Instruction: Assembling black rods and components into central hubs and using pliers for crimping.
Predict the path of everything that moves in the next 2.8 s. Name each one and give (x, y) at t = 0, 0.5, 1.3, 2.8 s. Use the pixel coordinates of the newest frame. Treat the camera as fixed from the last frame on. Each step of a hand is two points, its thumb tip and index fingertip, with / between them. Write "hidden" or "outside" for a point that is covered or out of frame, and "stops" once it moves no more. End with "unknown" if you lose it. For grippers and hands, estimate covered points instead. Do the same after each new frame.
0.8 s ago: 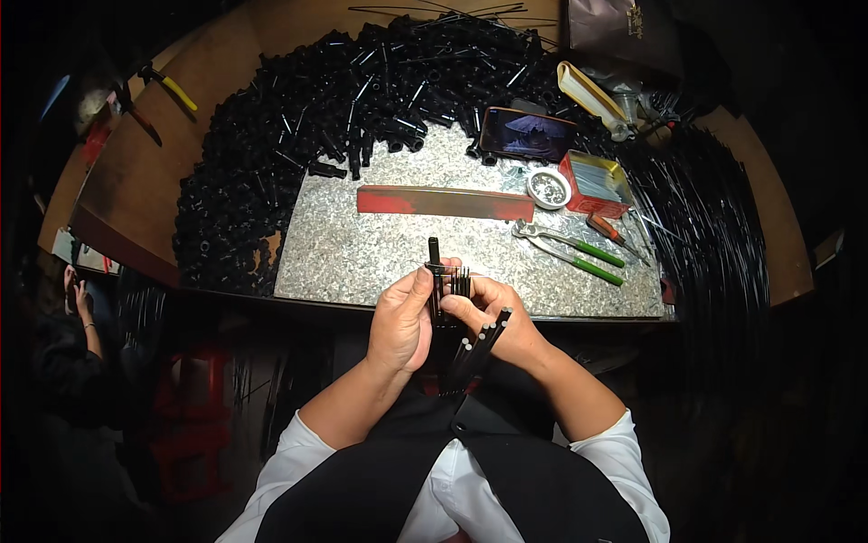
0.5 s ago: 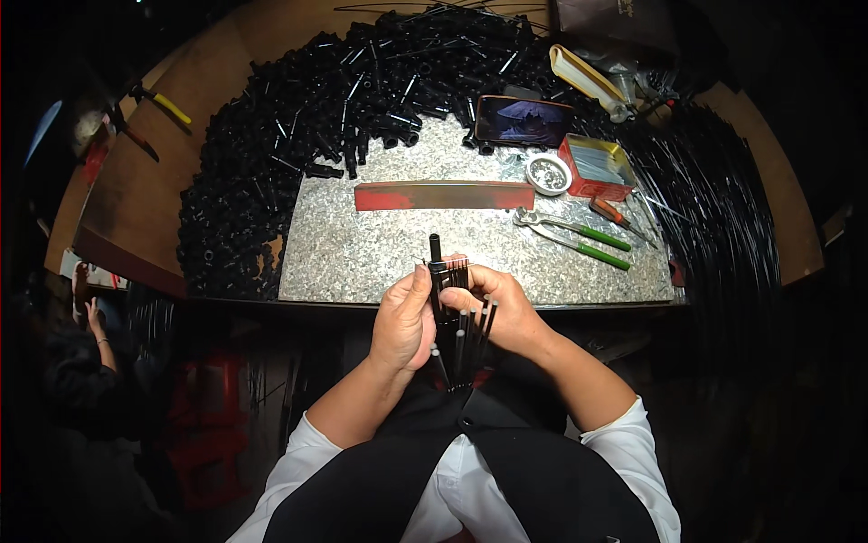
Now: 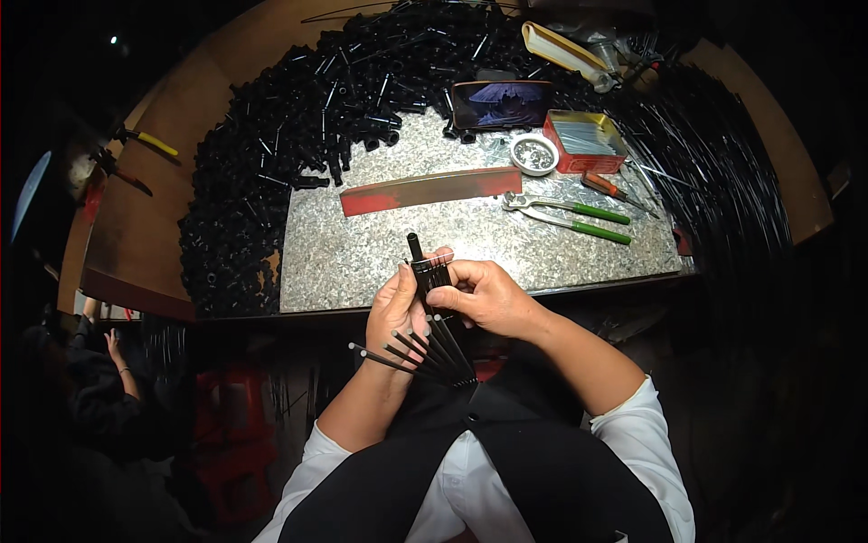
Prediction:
left hand: (400, 264)/(438, 254) (403, 267)/(443, 249) (396, 259)/(425, 239) (419, 262)/(454, 239)
right hand: (429, 293)/(447, 303) (433, 287)/(439, 301) (450, 197)/(462, 195) (438, 170)/(425, 154)

